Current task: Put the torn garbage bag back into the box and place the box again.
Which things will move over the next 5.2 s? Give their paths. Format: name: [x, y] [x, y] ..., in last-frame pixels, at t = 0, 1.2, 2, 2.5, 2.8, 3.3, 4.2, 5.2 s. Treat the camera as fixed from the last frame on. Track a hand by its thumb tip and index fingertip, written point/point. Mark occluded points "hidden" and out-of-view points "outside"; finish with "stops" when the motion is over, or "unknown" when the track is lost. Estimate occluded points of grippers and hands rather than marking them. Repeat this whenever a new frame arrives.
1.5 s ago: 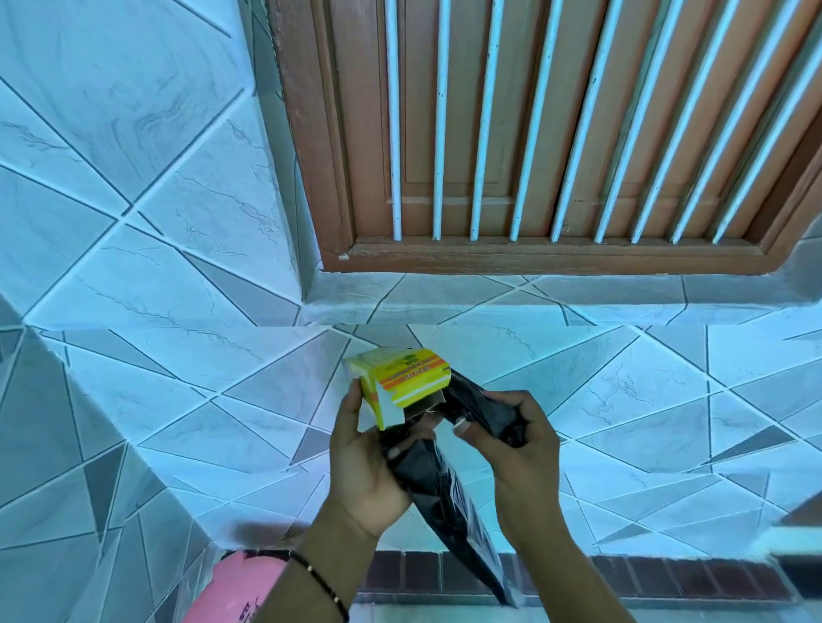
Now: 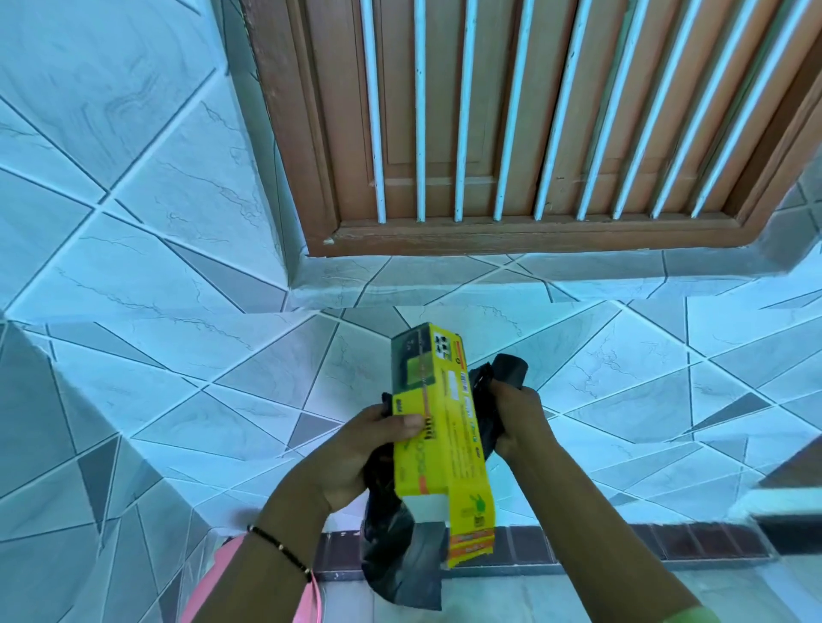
yellow garbage bag box: [437, 430] [363, 247] stops
roll of black garbage bags: [495, 398] [487, 395] [463, 392] [481, 437] [470, 431] [473, 435] [456, 440] [454, 407]
single black garbage bag: [398, 540] [395, 377] [355, 494] [389, 492] [353, 496] [372, 498] [388, 522] [365, 527]
left hand: [418, 456]/[446, 430] [372, 243]/[373, 263] [458, 411]/[428, 409] [377, 365]/[377, 384] [393, 368]/[395, 389] [391, 390]/[395, 410] [387, 407]/[413, 402] [401, 422]/[423, 410]
right hand: [473, 388]/[479, 387] [478, 372]/[470, 371] [445, 377]/[441, 371] [444, 425]/[438, 415] [451, 377]/[439, 391] [435, 406]/[432, 405] [436, 418]/[450, 402] [461, 417]/[455, 404]

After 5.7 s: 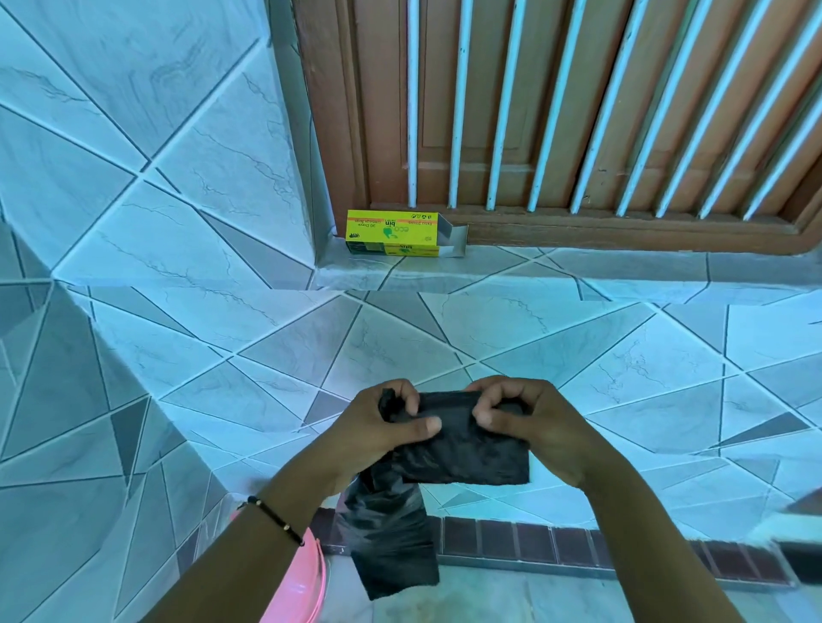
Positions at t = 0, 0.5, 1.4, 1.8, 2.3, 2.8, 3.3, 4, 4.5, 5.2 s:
yellow garbage bag box: [393, 233] [393, 233] [421, 247] [413, 301] [414, 342] [415, 365] [423, 382] [433, 379] [435, 377] [430, 358]
roll of black garbage bags: [460, 430] [455, 374] [534, 270] [499, 290] [498, 361] [466, 345] [474, 366] hidden hidden hidden
single black garbage bag: [388, 527] [369, 472] [347, 348] [387, 382] [350, 425] [365, 480] [343, 502] [376, 495] [370, 507] [377, 485]
left hand: [444, 415]/[415, 418] [432, 369]/[418, 365] [411, 274]/[409, 237] [421, 333]/[404, 295] [407, 361]/[413, 308] [419, 406]/[410, 346] [426, 420]/[418, 354] [441, 418]/[425, 357] [442, 414]/[426, 352] [441, 388]/[419, 338]
right hand: [473, 416]/[477, 415] [474, 371]/[477, 369] [533, 290]/[562, 266] [515, 325]/[507, 304] [489, 381]/[501, 344] [513, 374]/[484, 349] [485, 373]/[492, 334] [478, 353]/[491, 339] [477, 358]/[477, 340] [441, 365]/[453, 329]

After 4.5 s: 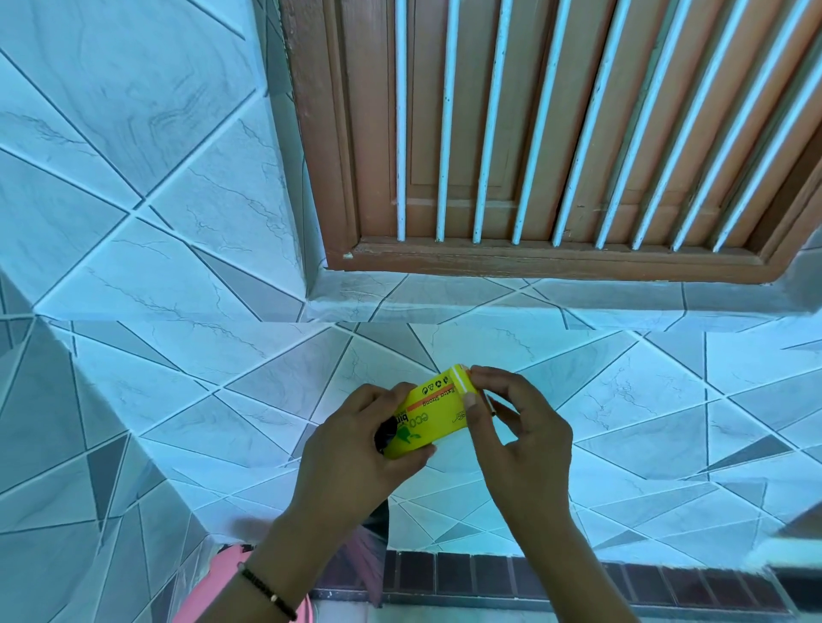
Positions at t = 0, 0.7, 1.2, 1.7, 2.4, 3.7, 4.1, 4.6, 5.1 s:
yellow garbage bag box: [428, 412] [422, 392] [434, 307] [414, 273] stops
single black garbage bag: [363, 550] [370, 526] [374, 435] [363, 384] [383, 381] outside outside outside outside
left hand: [435, 449]/[418, 385] [433, 422]/[410, 371] [393, 330]/[391, 319] [378, 272]/[379, 277] [389, 318]/[379, 308] outside outside outside outside
right hand: [468, 393]/[468, 375] [434, 400]/[444, 363] [472, 311]/[472, 305] [446, 285]/[450, 276] [405, 388]/[414, 348] outside outside outside outside

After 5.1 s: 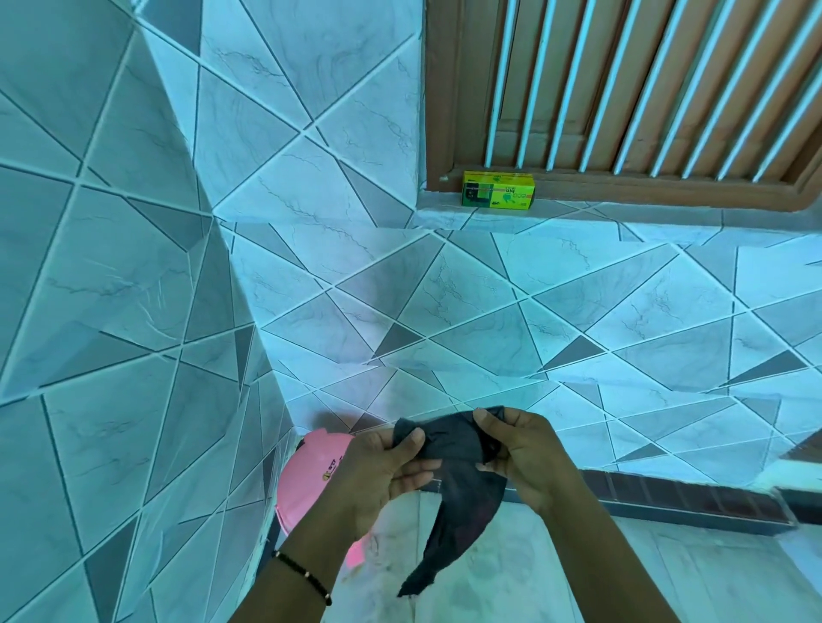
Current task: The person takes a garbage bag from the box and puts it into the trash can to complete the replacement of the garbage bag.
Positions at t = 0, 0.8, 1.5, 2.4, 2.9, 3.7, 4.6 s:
single black garbage bag: [456, 478] [433, 473] [415, 490] [455, 478] [429, 491] [437, 458] [426, 439]
left hand: [424, 433]/[435, 439] [405, 418]/[389, 444] [373, 423]/[373, 431] [466, 464]/[443, 485] [435, 426]/[435, 444] [354, 409]/[372, 427] [422, 430]/[421, 451]
right hand: [470, 411]/[465, 425] [468, 422]/[473, 425] [489, 408]/[487, 416] [459, 415]/[455, 409] [433, 433]/[441, 434] [522, 415]/[521, 421] [456, 411]/[438, 392]

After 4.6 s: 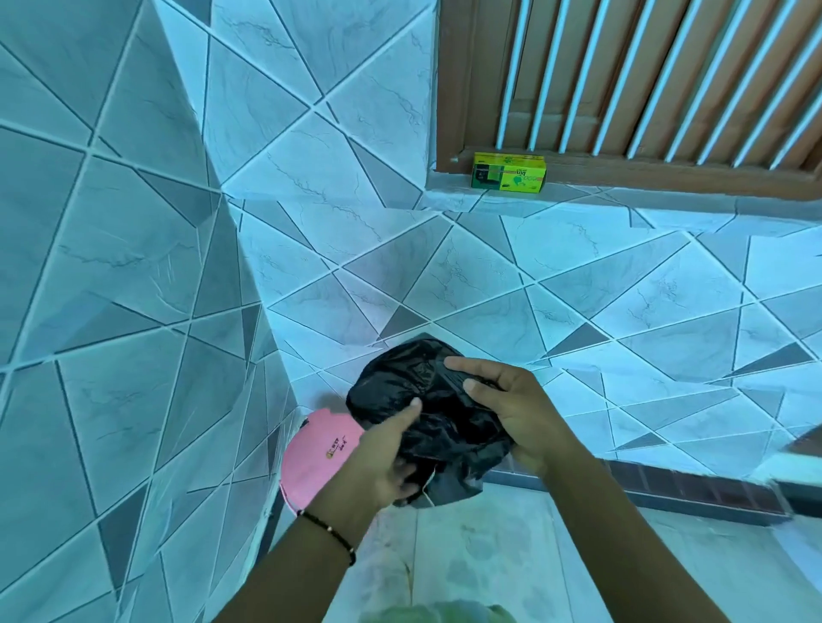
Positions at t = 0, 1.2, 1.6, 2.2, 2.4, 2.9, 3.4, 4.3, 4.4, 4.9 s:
single black garbage bag: [430, 414] [430, 404] [437, 486] [430, 437] [463, 400] [454, 457] [441, 449] [475, 445] [456, 437] [444, 448]
left hand: [426, 406]/[425, 426] [362, 401]/[330, 371] [452, 403]/[467, 370] [370, 371]/[402, 350] [365, 381]/[383, 358] [451, 404]/[430, 351] [341, 336]/[357, 315] [415, 409]/[421, 378] [362, 403]/[380, 374] [354, 429]/[378, 423]
right hand: [461, 387]/[443, 368] [497, 366]/[485, 362] [432, 406]/[424, 405] [563, 394]/[550, 389] [576, 372]/[583, 349] [464, 354]/[441, 349] [553, 390]/[524, 392] [485, 354]/[481, 349] [513, 353]/[497, 341] [555, 382]/[539, 370]

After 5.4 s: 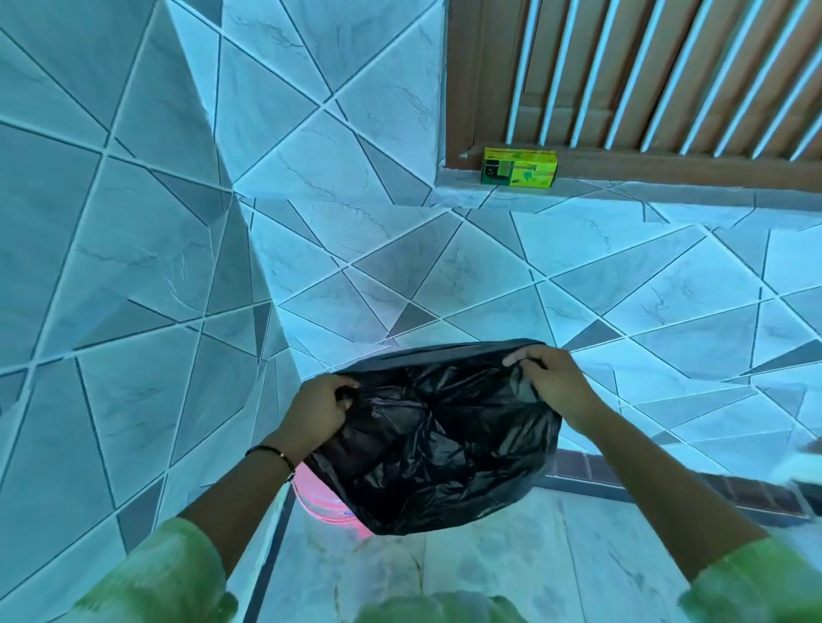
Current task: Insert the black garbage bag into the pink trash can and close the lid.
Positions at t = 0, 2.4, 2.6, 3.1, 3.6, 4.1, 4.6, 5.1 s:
single black garbage bag: [437, 437] [371, 440] [358, 421] [348, 391] [376, 394] [336, 430] [333, 433] [337, 445]
left hand: [344, 401]/[357, 382] [237, 444]/[238, 440] [221, 436]/[226, 433] [207, 414]/[212, 409] [254, 444]/[255, 415] [214, 454]/[217, 449] [236, 468]/[235, 468] [271, 486]/[271, 484]
right hand: [521, 363]/[501, 370] [478, 391]/[475, 383] [465, 385]/[469, 376] [468, 352]/[463, 342] [487, 363]/[485, 351] [438, 389]/[439, 389] [412, 404]/[409, 402] [402, 429]/[400, 430]

